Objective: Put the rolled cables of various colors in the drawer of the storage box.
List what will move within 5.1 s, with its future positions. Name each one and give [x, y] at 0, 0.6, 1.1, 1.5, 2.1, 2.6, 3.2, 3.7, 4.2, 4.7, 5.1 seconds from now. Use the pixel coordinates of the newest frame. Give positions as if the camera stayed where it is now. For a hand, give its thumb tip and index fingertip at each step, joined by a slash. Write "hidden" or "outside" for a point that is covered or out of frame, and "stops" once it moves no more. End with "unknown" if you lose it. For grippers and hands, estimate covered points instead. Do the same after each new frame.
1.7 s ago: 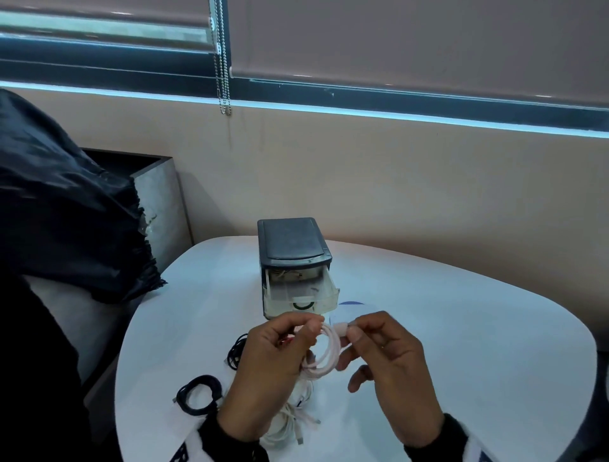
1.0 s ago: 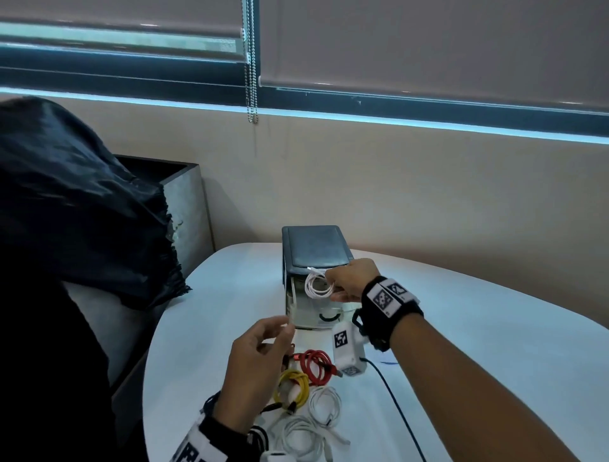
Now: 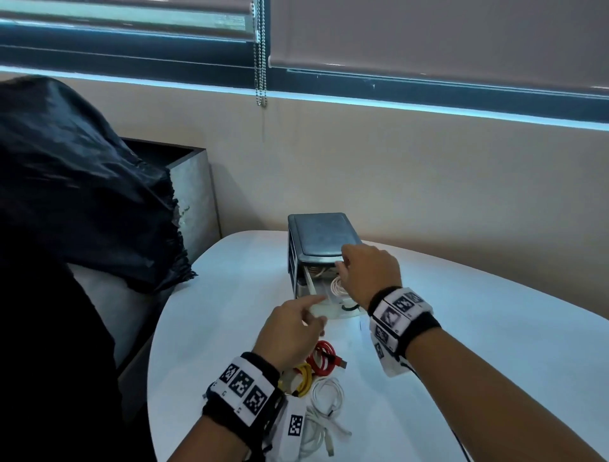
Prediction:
translucent middle drawer: hidden hidden hidden hidden [341, 284] [340, 293] [338, 311] stops
small coiled white cable: [327, 396] [346, 377] [324, 283] [322, 289] hidden hidden hidden hidden hidden hidden hidden
coiled red cable: [323, 358] [323, 358] [323, 358] [323, 358] [323, 358] [323, 358] [327, 368] [344, 339] [328, 299] [314, 296] [319, 291]
left hand: [324, 310]/[330, 288] [296, 333]/[299, 339] [323, 303]/[325, 289] [321, 304]/[321, 296] [316, 261]/[319, 251] [313, 255]/[316, 245] [319, 290]/[320, 288] [314, 310]/[316, 274] [317, 306]/[314, 270] [318, 305]/[314, 280] [288, 292]/[293, 292]
right hand: [338, 259]/[347, 266] [350, 389]/[356, 389] [334, 287]/[342, 291] [326, 283]/[328, 294] [350, 299]/[346, 305] [335, 320]/[336, 298] [342, 383]/[334, 374] [362, 340]/[359, 341] [348, 301]/[344, 303] [319, 291]/[318, 291] [323, 394]/[307, 383]

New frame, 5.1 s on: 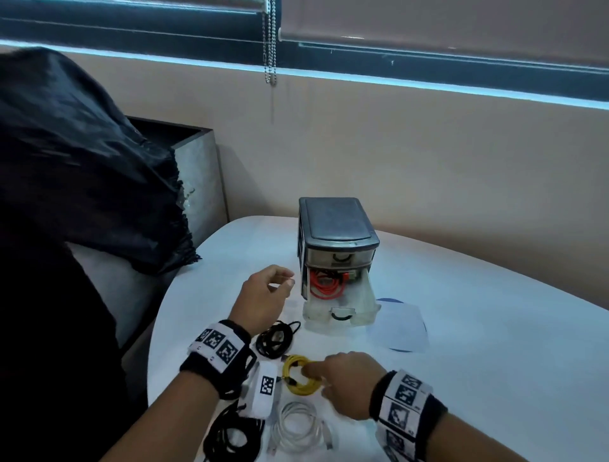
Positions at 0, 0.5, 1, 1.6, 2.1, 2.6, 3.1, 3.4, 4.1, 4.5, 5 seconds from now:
translucent middle drawer: [340, 301] [340, 301] [340, 301] [340, 301] [340, 301] [340, 301] [340, 301] [340, 301] [340, 301] [340, 301] [342, 287]
coiled yellow cable: [301, 374] [345, 276] [349, 280] stops
thick coiled black cable: [234, 437] [234, 437] [234, 437] [210, 445] [319, 354] [333, 347] [369, 270] [340, 288] [328, 293] [326, 291] [329, 276]
left hand: [291, 280]/[295, 280] [320, 309]/[322, 301] [266, 274]/[271, 269] [241, 275]/[246, 274] [269, 299]/[274, 298] [315, 334]/[314, 334] [282, 293]/[284, 293] [315, 297]/[315, 288] [315, 299]/[314, 273] [330, 296]/[322, 277] [331, 291]/[318, 277]
right hand: [322, 385]/[306, 373] [355, 288]/[353, 290] [258, 381]/[266, 373] [219, 459]/[229, 400] [302, 345]/[327, 341] [327, 369]/[334, 339] [360, 289]/[362, 280] [351, 293]/[357, 291] [341, 274]/[338, 286] [333, 286]/[333, 283] [338, 232]/[344, 223]

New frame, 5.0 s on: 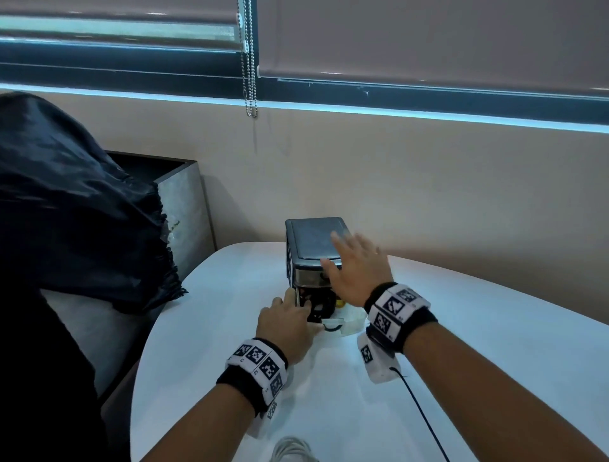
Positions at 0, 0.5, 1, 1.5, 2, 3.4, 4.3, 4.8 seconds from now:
translucent middle drawer: [332, 315] [326, 293] stops
translucent bottom drawer: hidden hidden [331, 313] [331, 313] [325, 308] [326, 337] stops
coiled white USB cable: [292, 451] [291, 460] outside [350, 442] [379, 401] [310, 309] stops
thin coiled black cable: [267, 378] [267, 378] [267, 378] [267, 378] [267, 378] [289, 319] [335, 312] [335, 312]
left hand: [321, 320]/[307, 306] [313, 291]/[307, 248] [295, 308]/[290, 288] [332, 319]/[333, 301] [332, 329]/[326, 310] [299, 336]/[280, 313] [307, 348]/[300, 324] [224, 447]/[231, 404]
right hand: [324, 260]/[330, 250] [325, 268]/[336, 283] outside/[272, 431] outside/[336, 418] [364, 431]/[368, 388] [326, 328]/[326, 318] [360, 334]/[359, 340] [330, 347]/[328, 353]

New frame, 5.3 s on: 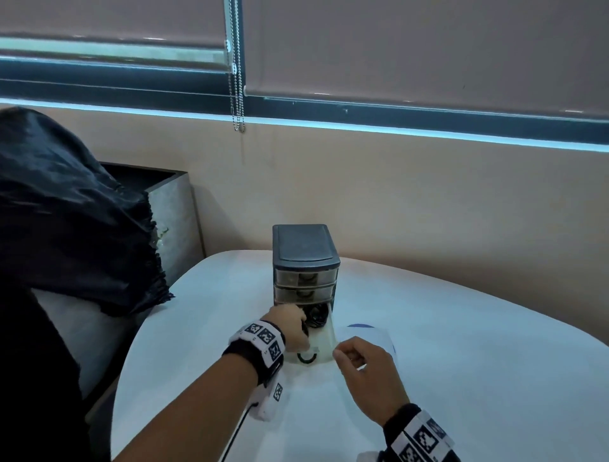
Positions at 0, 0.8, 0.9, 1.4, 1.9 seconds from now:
translucent bottom drawer: [312, 341] [312, 341] [306, 336] [307, 309] [303, 312]
black cable coiled in a ring: [304, 330] [292, 329] [292, 329] hidden hidden
left hand: [309, 343]/[304, 327] [294, 247]/[297, 239] [299, 252]/[302, 234] [301, 262]/[303, 249] [283, 253]/[287, 260]
right hand: [335, 352]/[335, 361] [280, 365]/[287, 360] [288, 365]/[297, 366] [278, 340]/[288, 314] [336, 250]/[321, 258]

